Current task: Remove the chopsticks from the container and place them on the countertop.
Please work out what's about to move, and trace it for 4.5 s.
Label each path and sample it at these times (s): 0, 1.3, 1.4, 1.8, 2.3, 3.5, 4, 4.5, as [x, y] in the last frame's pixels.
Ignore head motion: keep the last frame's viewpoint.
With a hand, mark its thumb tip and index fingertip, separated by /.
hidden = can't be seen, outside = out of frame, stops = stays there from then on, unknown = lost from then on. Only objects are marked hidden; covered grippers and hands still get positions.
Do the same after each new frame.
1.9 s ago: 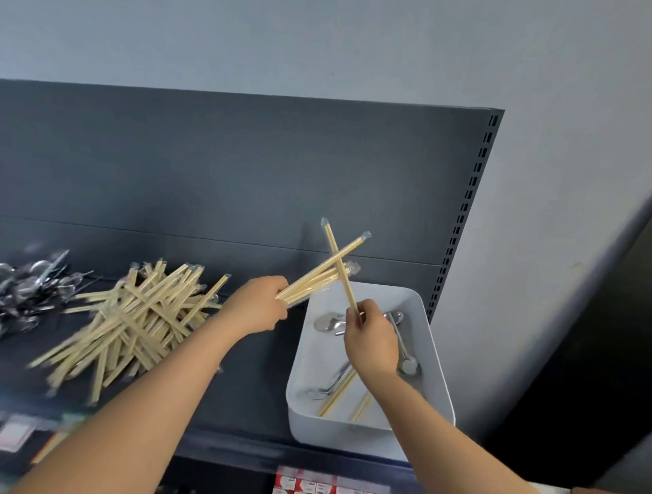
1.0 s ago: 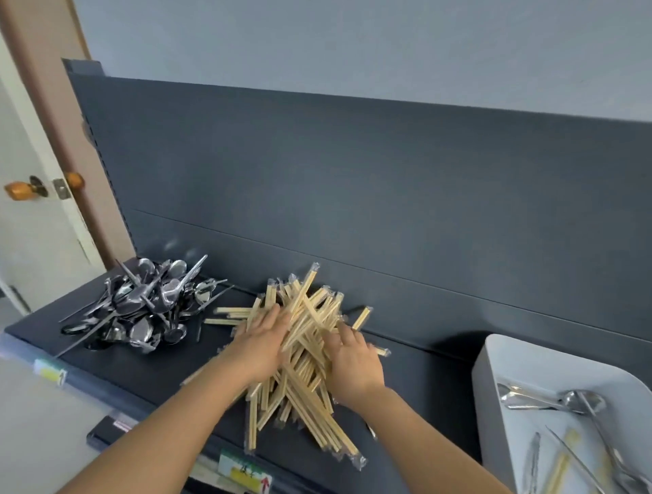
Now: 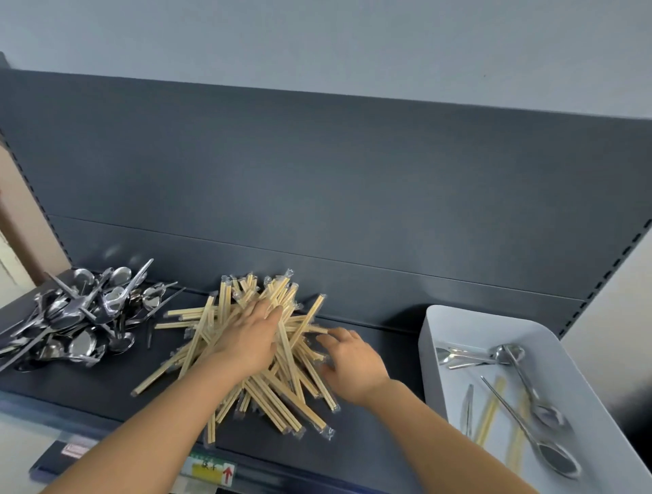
wrapped pair of chopsticks: [490, 410] [484, 427] [487, 405] [495, 352] [345, 295] hidden hidden hidden
wrapped pair of chopsticks: [519, 433] [540, 439] [533, 427] [518, 361] [374, 308] hidden hidden hidden
left hand: [274, 336]/[283, 296] [484, 434]/[473, 434] [486, 423]/[484, 431] [489, 359]/[496, 374] [335, 309]/[333, 316] [341, 301]/[344, 296] [482, 371]/[480, 366] [462, 405]/[461, 393]
right hand: [322, 359]/[317, 333] [538, 456]/[537, 468] [532, 449]/[530, 463] [504, 376]/[493, 384] [366, 336]/[370, 349] [365, 326]/[369, 327] [533, 398]/[526, 371] [536, 437]/[528, 409]

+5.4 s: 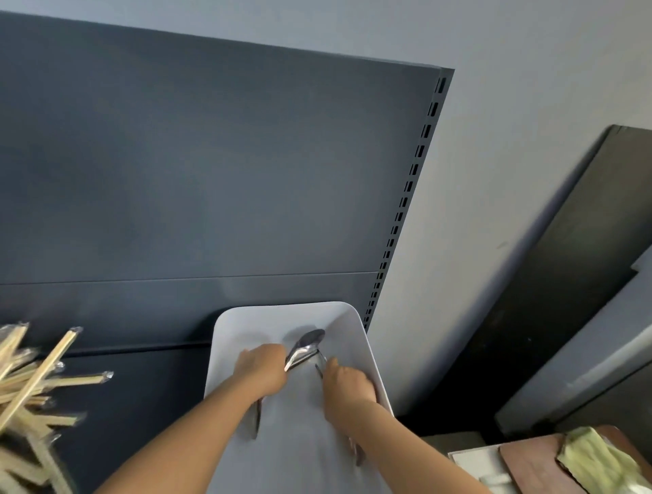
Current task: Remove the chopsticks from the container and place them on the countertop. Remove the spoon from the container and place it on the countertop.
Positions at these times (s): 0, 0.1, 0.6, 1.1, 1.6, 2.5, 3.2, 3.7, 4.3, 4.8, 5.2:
bunch of metal spoons: [283, 367] [278, 366] [260, 354] outside hidden outside outside outside hidden hidden hidden
pair of metal spoons: [338, 402] [334, 401] [284, 348] outside hidden outside outside outside hidden hidden hidden
left hand: [277, 367]/[278, 364] [280, 368]/[277, 370] [268, 344]/[269, 362] outside/[19, 492] unknown
right hand: [336, 388]/[333, 369] [334, 389]/[331, 380] [282, 337]/[287, 354] outside unknown

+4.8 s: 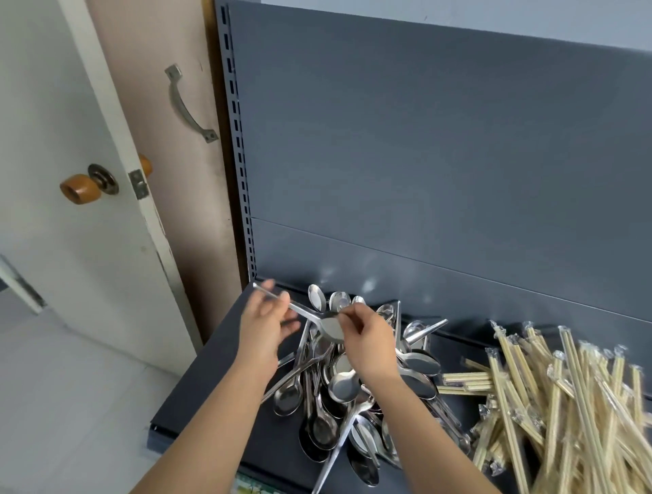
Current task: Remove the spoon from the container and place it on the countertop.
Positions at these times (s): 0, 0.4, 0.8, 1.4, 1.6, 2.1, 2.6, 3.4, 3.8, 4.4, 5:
stack of metal spoons: [301, 311] [297, 330] [275, 335] [281, 358] [282, 359] [275, 368] [254, 366] [287, 360] [287, 359] [274, 341] [250, 348]
left hand: [287, 296]/[280, 284] [294, 324]/[296, 337] [272, 329]/[274, 338] [297, 328]/[300, 333] [297, 329]/[301, 334] [291, 338]/[297, 340] [264, 336]/[271, 338] [305, 333]/[306, 334] [295, 339]/[298, 333] [274, 309]/[276, 315] [247, 311]/[252, 317]
right hand: [341, 315]/[336, 321] [322, 306]/[325, 299] [323, 333]/[326, 330] [333, 395]/[328, 373] [333, 388]/[330, 373] [325, 390]/[323, 373] [278, 410]/[275, 366] [328, 351]/[303, 336] [339, 345]/[333, 337] [310, 335]/[296, 325] [327, 394]/[314, 375]

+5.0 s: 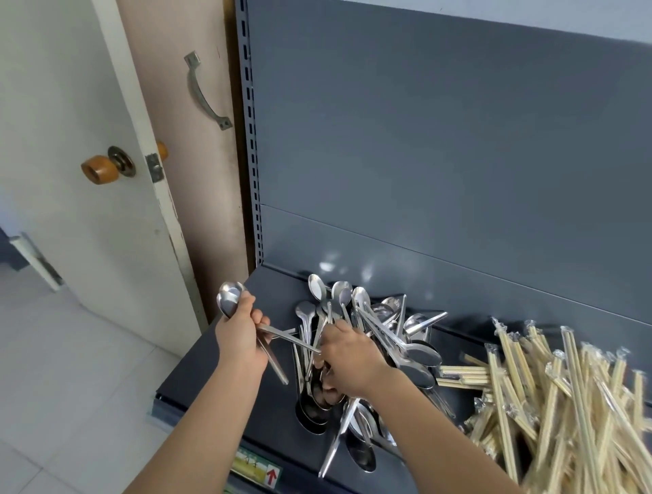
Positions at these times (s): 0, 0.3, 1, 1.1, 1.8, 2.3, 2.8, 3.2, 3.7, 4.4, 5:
stack of metal spoons: [253, 328] [247, 329] [242, 319] [234, 317] [225, 331] [235, 331] [287, 335] [275, 324] [266, 334] [232, 354] [259, 345]
metal spoon: hidden hidden hidden hidden [307, 356] [335, 309] [310, 299] [292, 313] hidden hidden hidden
metal spoon: hidden hidden hidden hidden hidden [286, 391] [286, 391] [286, 391] [286, 391] [284, 368] [271, 347]
left hand: [252, 292]/[257, 298] [247, 293]/[250, 298] [241, 285]/[243, 289] [232, 282]/[235, 287] [222, 296]/[226, 299] [234, 303]/[238, 306] [299, 323]/[301, 305] [279, 293]/[280, 287] [262, 297]/[267, 294] [229, 316]/[230, 315] [255, 298]/[260, 296]
right hand: [325, 378]/[313, 359] [330, 363]/[317, 345] [324, 361]/[308, 352] [318, 373]/[301, 366] [300, 361]/[299, 360] [338, 314]/[332, 304] [298, 308]/[310, 299] [283, 311]/[293, 302] [279, 314]/[274, 323] [291, 382]/[284, 380] [263, 326]/[264, 327]

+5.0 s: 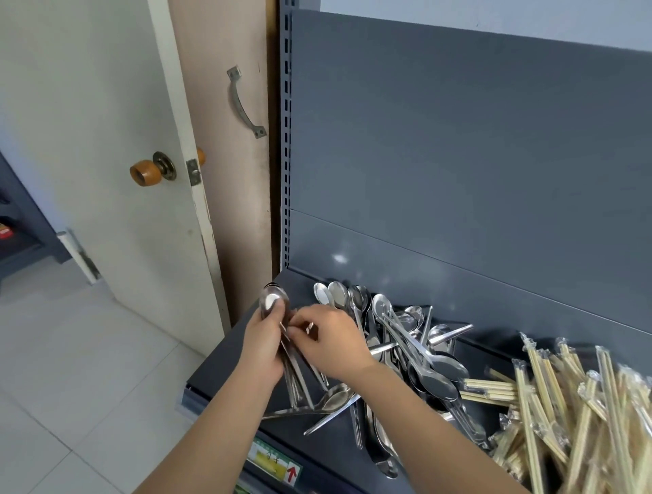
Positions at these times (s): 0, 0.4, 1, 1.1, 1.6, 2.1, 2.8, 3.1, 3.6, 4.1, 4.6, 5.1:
stack of metal spoons: [285, 344] [278, 350] [291, 361] [298, 365] [270, 352] [289, 331] [283, 325] [288, 342] [281, 338] [290, 318] [284, 331] [292, 328]
metal spoon: [311, 407] [308, 411] [301, 372] [293, 370] hidden hidden hidden hidden hidden hidden hidden hidden
metal spoon: hidden hidden hidden hidden [356, 313] [356, 313] [301, 339] [291, 337] hidden hidden hidden hidden
left hand: [283, 298]/[287, 297] [282, 314]/[283, 312] [309, 303]/[326, 326] [309, 298]/[333, 329] [276, 325]/[278, 319] [290, 300]/[290, 298] [289, 294]/[293, 289] [295, 286]/[322, 311] [291, 310]/[294, 306] [297, 287]/[293, 286] [286, 300]/[286, 294] [295, 300]/[294, 293]
right hand: [290, 326]/[290, 327] [331, 407]/[340, 370] [306, 318]/[308, 317] [301, 316]/[305, 314] [305, 338]/[315, 325] [291, 326]/[298, 341] [318, 295]/[304, 293] [308, 295]/[299, 288] [328, 310]/[332, 303] [287, 306]/[291, 310] [341, 309]/[334, 303] [308, 303]/[312, 312]

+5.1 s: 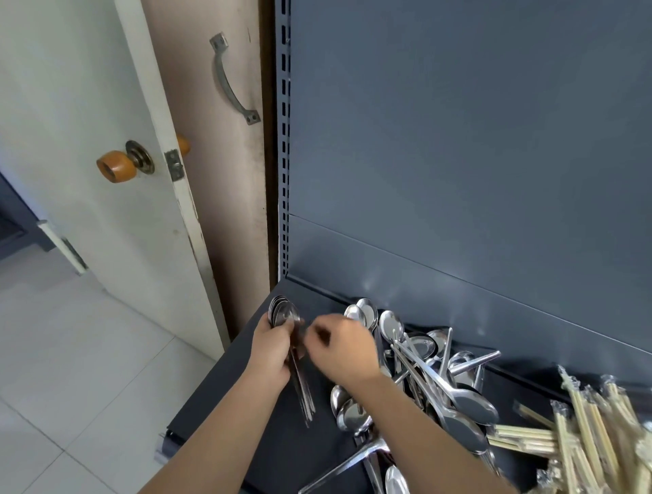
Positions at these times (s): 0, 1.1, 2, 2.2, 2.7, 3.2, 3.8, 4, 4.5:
stack of metal spoons: [292, 354] [296, 352] [284, 374] [285, 369] [284, 364] [311, 353] [318, 405] [330, 419] [344, 439]
metal spoon: hidden hidden [348, 345] [361, 328] [353, 328] [321, 347] hidden hidden hidden
left hand: [295, 322]/[294, 311] [298, 310]/[299, 304] [288, 334]/[291, 330] [288, 330]/[291, 325] [287, 327]/[290, 322] [314, 316]/[311, 310] [335, 348]/[330, 349] [349, 363]/[346, 363] [362, 378]/[361, 376]
right hand: [311, 331]/[316, 341] [296, 333]/[307, 327] [338, 350]/[353, 334] [354, 327]/[368, 317] [352, 336]/[359, 318] [306, 344]/[313, 365] [386, 424]/[397, 430] [396, 490]/[413, 489] outside/[412, 493]

